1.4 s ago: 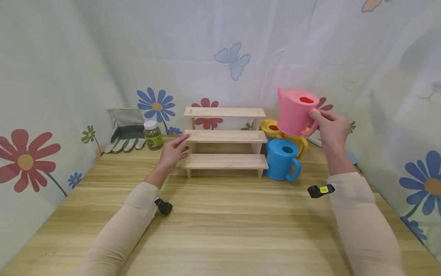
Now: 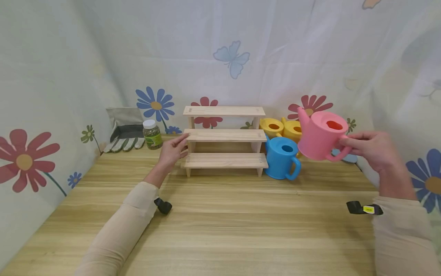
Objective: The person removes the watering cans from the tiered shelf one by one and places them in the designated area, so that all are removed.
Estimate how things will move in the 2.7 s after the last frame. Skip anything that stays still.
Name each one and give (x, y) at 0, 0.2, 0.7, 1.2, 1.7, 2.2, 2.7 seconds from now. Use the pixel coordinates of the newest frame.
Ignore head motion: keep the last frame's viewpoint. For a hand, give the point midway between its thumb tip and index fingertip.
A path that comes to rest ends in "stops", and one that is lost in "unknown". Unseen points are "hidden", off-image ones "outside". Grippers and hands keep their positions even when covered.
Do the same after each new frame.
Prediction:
pink watering can: (322, 136) (322, 142) (318, 152) (314, 159) stops
right hand: (332, 139) (331, 144) (326, 157) (319, 162) (317, 163) (316, 163) (320, 147)

